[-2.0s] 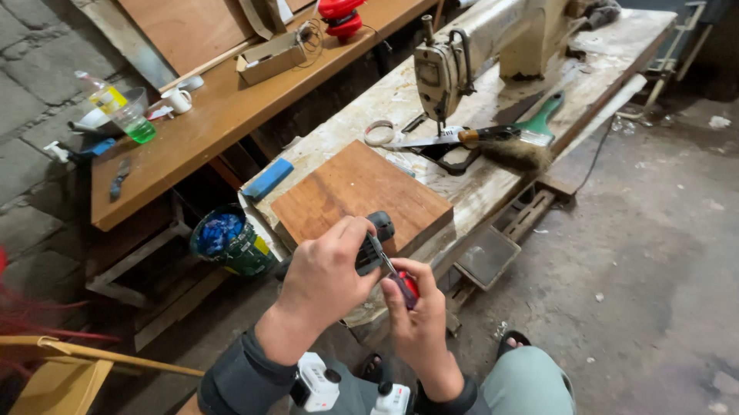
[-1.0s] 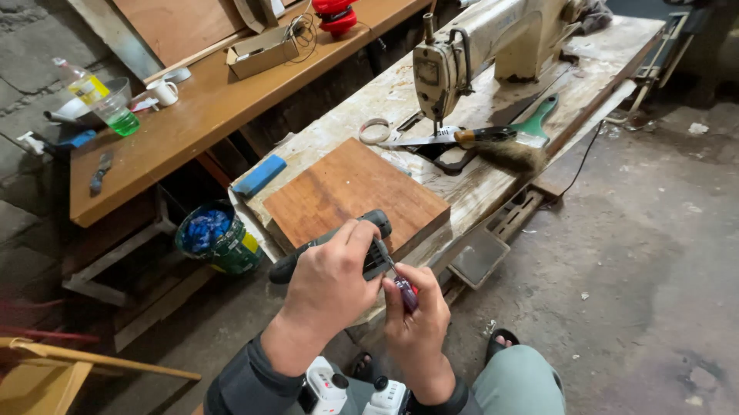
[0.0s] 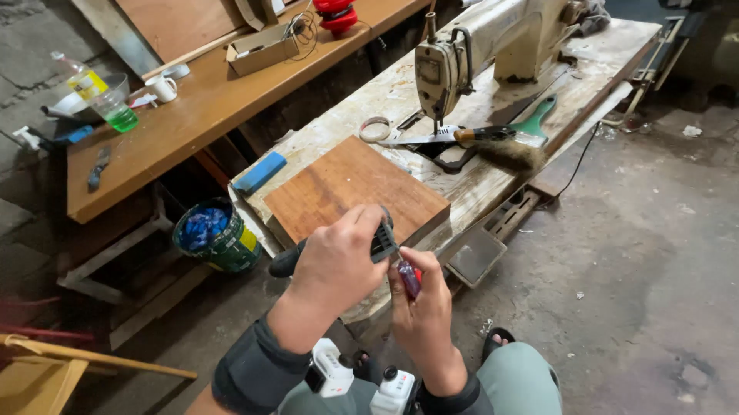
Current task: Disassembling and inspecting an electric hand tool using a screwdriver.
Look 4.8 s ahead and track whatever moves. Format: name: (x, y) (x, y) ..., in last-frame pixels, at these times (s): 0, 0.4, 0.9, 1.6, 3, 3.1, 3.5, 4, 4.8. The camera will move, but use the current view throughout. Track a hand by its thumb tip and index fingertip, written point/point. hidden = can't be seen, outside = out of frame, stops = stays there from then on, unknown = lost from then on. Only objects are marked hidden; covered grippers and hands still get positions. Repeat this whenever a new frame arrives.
right hand: (394, 269)/(407, 250) (393, 274)/(401, 258) (386, 279)/(396, 259) (395, 268)/(402, 250) (415, 261)/(398, 262) (419, 259)/(399, 259) (392, 266)/(402, 247) (388, 267)/(399, 249) (387, 273)/(395, 262)

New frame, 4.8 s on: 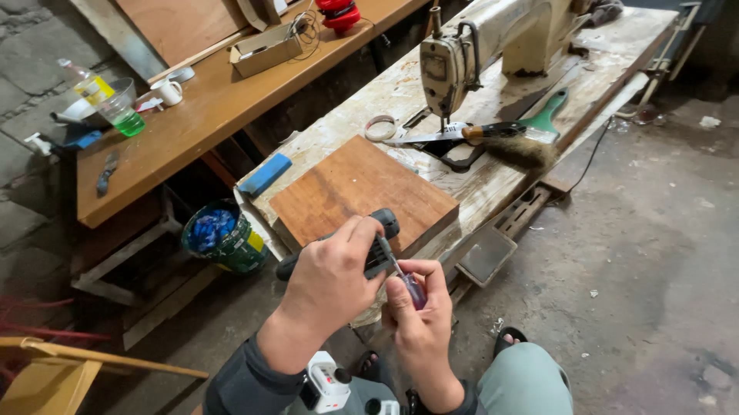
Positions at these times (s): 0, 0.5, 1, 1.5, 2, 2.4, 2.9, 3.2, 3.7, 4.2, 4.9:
dark gray cordless drill: (368, 247) (372, 241) (375, 244) (376, 246) (376, 246) (358, 221) (326, 205) (342, 198) (350, 209) (345, 215) (314, 216)
red and purple handled screwdriver: (408, 284) (419, 269) (419, 278) (412, 285) (419, 291) (443, 267) (438, 258) (438, 250) (444, 246) (377, 227) (382, 220)
left hand: (386, 268)/(378, 232) (388, 257)/(379, 219) (393, 259)/(383, 226) (389, 263)/(384, 230) (395, 270)/(388, 237) (376, 230)/(355, 189) (326, 168)/(290, 127) (342, 195)/(313, 152) (360, 219)/(355, 188) (352, 221)/(351, 184) (323, 233)/(290, 200)
right hand: (392, 283)/(399, 271) (425, 272)/(419, 257) (401, 276)/(410, 257) (396, 279)/(409, 260) (412, 283)/(410, 279) (447, 267)/(442, 257) (431, 253)/(429, 246) (429, 246)/(428, 241) (437, 239)/(437, 236) (367, 227)/(372, 211) (364, 230)/(381, 222)

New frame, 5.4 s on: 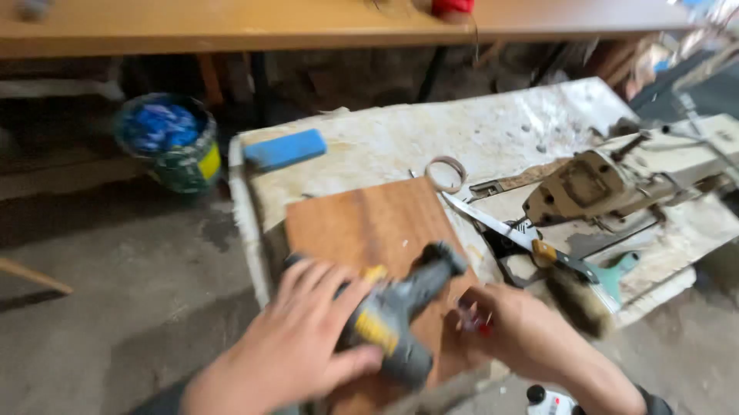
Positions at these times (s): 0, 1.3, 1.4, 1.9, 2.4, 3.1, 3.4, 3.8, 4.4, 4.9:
dark gray cordless drill: (390, 311) (400, 265) (399, 265) (421, 234) (426, 292) (455, 324) (470, 336) (466, 335) (464, 336) (457, 346)
red and purple handled screwdriver: (473, 319) hidden hidden hidden (520, 370) (529, 391) (521, 386) (516, 383) (504, 366) (499, 366)
left hand: (374, 361)/(364, 281) (408, 304)/(379, 254) (407, 304)/(376, 256) (392, 282)/(401, 224) (422, 338)/(392, 281) (440, 356)/(431, 300) (471, 360)/(467, 317) (468, 358)/(460, 316) (469, 357)/(466, 319) (462, 367)/(462, 330)
right hand: (466, 335)/(464, 307) (447, 191)/(461, 194) (446, 186)/(457, 185) (477, 246)/(465, 227) (512, 371)/(511, 362) (509, 385)/(508, 376) (504, 380)/(501, 370) (497, 372)/(495, 364) (481, 354)/(484, 352) (477, 349)/(487, 350)

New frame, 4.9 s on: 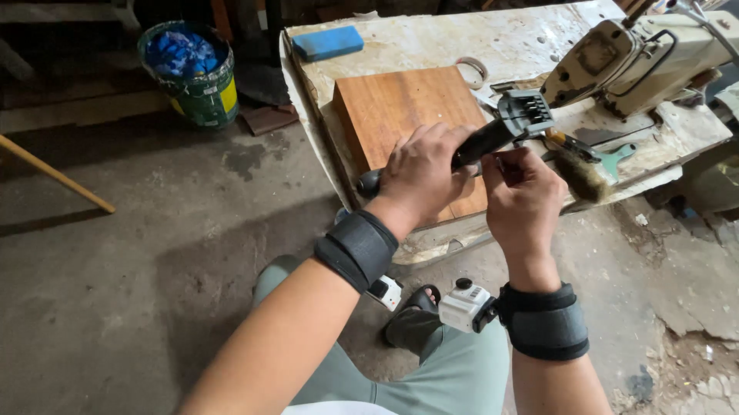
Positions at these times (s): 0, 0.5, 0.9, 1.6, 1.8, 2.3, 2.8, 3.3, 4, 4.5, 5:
dark gray cordless drill: (469, 150) (469, 155) (482, 163) (491, 164) (472, 156) (465, 148) (468, 147) (469, 152) (473, 155) stops
red and purple handled screwdriver: (507, 171) (504, 167) (518, 189) (526, 196) (512, 185) (506, 170) (507, 170) (509, 171) (509, 177) (510, 169) (505, 166)
left hand: (472, 169)/(475, 133) (478, 173)/(476, 130) (470, 165)/(473, 149) (486, 179)/(483, 154) (477, 167)/(477, 141) (475, 161)/(472, 136) (473, 163)/(473, 137) (473, 173)/(474, 141) (476, 174)/(477, 142) (491, 170)/(478, 146) (486, 169)/(479, 146)
right hand: (487, 155)/(496, 160) (483, 166)/(486, 173) (495, 179)/(496, 178) (503, 184)/(503, 183) (490, 172)/(489, 171) (484, 162)/(483, 163) (485, 162)/(483, 166) (487, 160)/(487, 167) (480, 161)/(490, 169) (481, 159)/(491, 173) (486, 158)/(497, 175)

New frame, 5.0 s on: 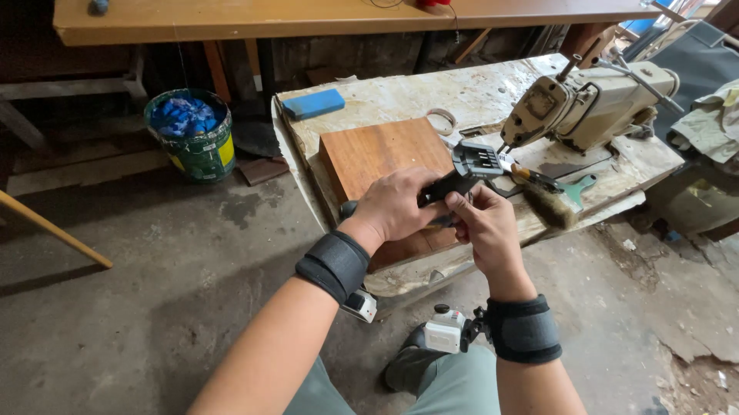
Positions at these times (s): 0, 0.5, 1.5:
red and purple handled screwdriver: (469, 201) (487, 234) (469, 225)
right hand: (452, 194)/(464, 208) (473, 230)/(470, 211) (461, 228)/(470, 210)

